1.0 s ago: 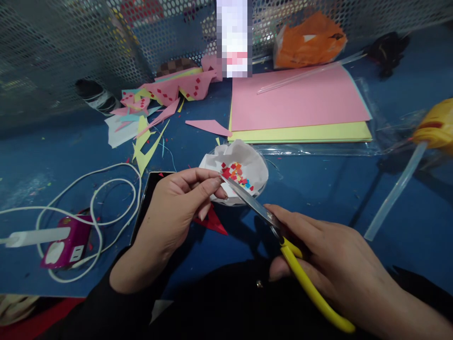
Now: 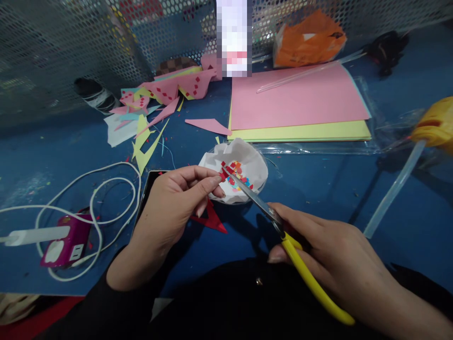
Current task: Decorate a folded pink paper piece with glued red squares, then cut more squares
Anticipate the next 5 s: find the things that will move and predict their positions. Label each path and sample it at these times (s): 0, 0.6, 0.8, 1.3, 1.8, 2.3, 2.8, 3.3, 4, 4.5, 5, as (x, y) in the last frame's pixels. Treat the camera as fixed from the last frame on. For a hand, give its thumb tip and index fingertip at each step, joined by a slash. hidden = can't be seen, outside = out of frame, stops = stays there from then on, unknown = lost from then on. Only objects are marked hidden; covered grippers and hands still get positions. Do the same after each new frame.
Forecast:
right hand: (272, 237)/(264, 211) (273, 240)/(265, 216) (271, 239)/(263, 217) (260, 262)/(261, 219) (269, 242)/(259, 211) (269, 244)/(261, 217) (271, 243)/(262, 215) (266, 257)/(264, 217) (264, 255)/(261, 215) (268, 244)/(261, 212) (271, 243)/(262, 214)

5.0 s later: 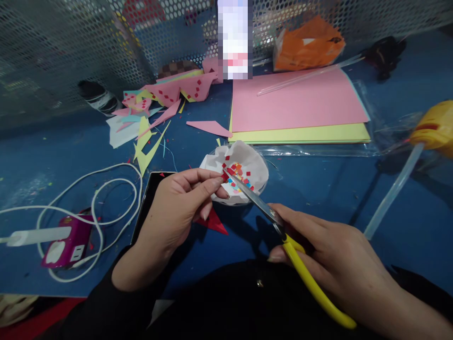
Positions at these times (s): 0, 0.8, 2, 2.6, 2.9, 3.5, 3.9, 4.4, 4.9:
yellow-handled scissors: (284, 236) (287, 237) (282, 238) (286, 239) (286, 239) (299, 222) (294, 216) (282, 226) (276, 228)
small red paper strip: (224, 177) (224, 176) (223, 178) (225, 178) (225, 180) (177, 166) hidden hidden hidden
forked red paper scrap: (214, 222) (214, 222) (214, 222) (214, 222) (214, 222) (214, 222) (214, 222) (215, 243) (208, 253)
left hand: (226, 178)/(224, 180) (224, 178)/(224, 180) (224, 178)/(226, 184) (224, 177)/(226, 183) (225, 178)/(227, 181) (175, 155)/(181, 159) (184, 182)/(181, 190) (210, 218)/(207, 225) (211, 233)/(208, 238)
right hand: (273, 244)/(263, 216) (274, 243)/(265, 216) (271, 249)/(262, 210) (268, 248)/(259, 224) (269, 247)/(264, 231) (281, 231)/(274, 200) (278, 230)/(273, 199) (268, 242)/(263, 209) (262, 251)/(256, 210)

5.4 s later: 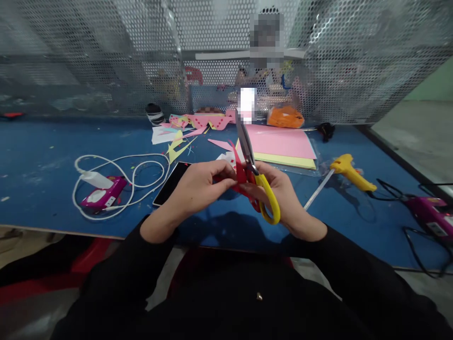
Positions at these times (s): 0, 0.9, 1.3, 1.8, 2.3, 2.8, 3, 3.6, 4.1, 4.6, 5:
yellow-handled scissors: (256, 174) (264, 168) (258, 172) (260, 171) (258, 172) (257, 174) (248, 193) (238, 202) (238, 202) stops
forked red paper scrap: (240, 175) (245, 170) (241, 173) (238, 174) (235, 174) (216, 163) (201, 160) (197, 163) (202, 165) (203, 166) (200, 168)
left hand: (233, 178)/(235, 180) (239, 168)/(232, 185) (241, 175)/(238, 179) (238, 173)/(235, 178) (240, 178)/(239, 181) (220, 162)/(218, 166) (203, 159)/(202, 163) (205, 162)/(204, 166) (211, 163)/(209, 167) (211, 164)/(211, 168) (210, 166)/(207, 170)
right hand: (238, 187)/(241, 171) (243, 178)/(248, 162) (239, 181)/(245, 166) (239, 183)/(246, 165) (239, 185)/(245, 166) (243, 179)/(243, 172) (241, 198)/(231, 190) (227, 205)/(222, 202) (225, 206)/(221, 201) (223, 206)/(221, 204) (221, 208)/(221, 207)

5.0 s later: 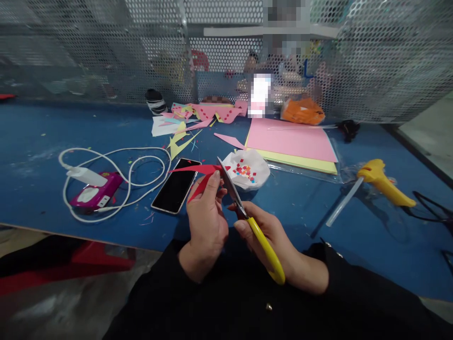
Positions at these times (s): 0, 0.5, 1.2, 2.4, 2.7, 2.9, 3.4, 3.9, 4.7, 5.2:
yellow-handled scissors: (248, 217) (249, 217) (293, 184) (289, 220) stops
forked red paper scrap: (207, 172) (209, 170) (263, 185) (231, 165) (232, 172) (233, 175) stops
left hand: (219, 170)/(215, 173) (218, 169)/(216, 173) (273, 191)/(266, 199) (236, 170)/(232, 174) (240, 178)/(236, 182) (239, 180)/(236, 182) (242, 183)/(236, 182) (242, 183)/(237, 183) (240, 179)/(237, 184) (240, 179)/(235, 185)
right hand: (232, 222)/(230, 218) (232, 223)/(230, 218) (268, 191)/(268, 178) (287, 240)/(271, 229) (282, 232)/(264, 222) (279, 230)/(264, 225) (274, 231)/(260, 223) (271, 229)/(258, 222) (269, 228)/(255, 219) (272, 228)/(258, 222)

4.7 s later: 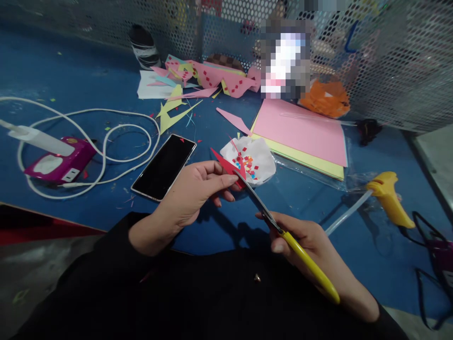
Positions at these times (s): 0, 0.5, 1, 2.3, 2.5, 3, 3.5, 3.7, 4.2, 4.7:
yellow-handled scissors: (281, 232) (285, 233) (281, 235) (278, 234) (277, 235) (274, 234) (273, 233) (273, 233) stops
forked red paper scrap: (234, 172) (235, 174) (235, 175) (237, 179) (236, 179) (240, 185) (240, 186) (241, 187) stops
left hand: (241, 177)/(236, 181) (240, 178)/(233, 183) (239, 181)/(233, 188) (235, 176)/(232, 184) (234, 177)/(232, 183) (237, 182)/(235, 189) (237, 179)/(233, 186) (235, 177)/(232, 183) (235, 181)/(232, 188) (233, 183)/(230, 189)
right hand: (266, 242)/(250, 223) (270, 244)/(252, 226) (274, 254)/(251, 220) (260, 243)/(258, 237) (263, 250)/(255, 231) (261, 247)/(253, 233) (258, 244)/(255, 234) (258, 245)/(252, 228) (260, 251)/(250, 223) (253, 246)/(248, 227)

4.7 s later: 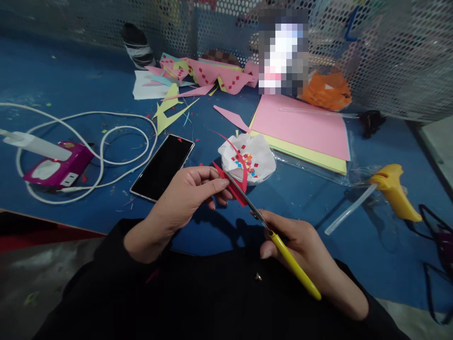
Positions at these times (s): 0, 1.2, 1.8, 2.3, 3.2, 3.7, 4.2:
yellow-handled scissors: (270, 233) (290, 218) (274, 238) (271, 235) (269, 233) (300, 217) (285, 205)
forked red paper scrap: (239, 190) (239, 184) (210, 212) stops
narrow red paper strip: hidden (208, 178) (216, 182) (220, 185) (221, 186) (227, 158) (240, 147)
left hand: (231, 182)/(229, 188) (216, 179)/(210, 181) (218, 185)/(217, 189) (221, 186)/(219, 192) (223, 185)/(221, 191) (231, 161)/(227, 165) (241, 148)/(237, 154)
right hand: (254, 246)/(249, 226) (273, 228)/(270, 210) (254, 273)/(256, 231) (250, 257)/(251, 225) (251, 241)/(247, 229) (286, 230)/(266, 197) (271, 208)/(263, 209)

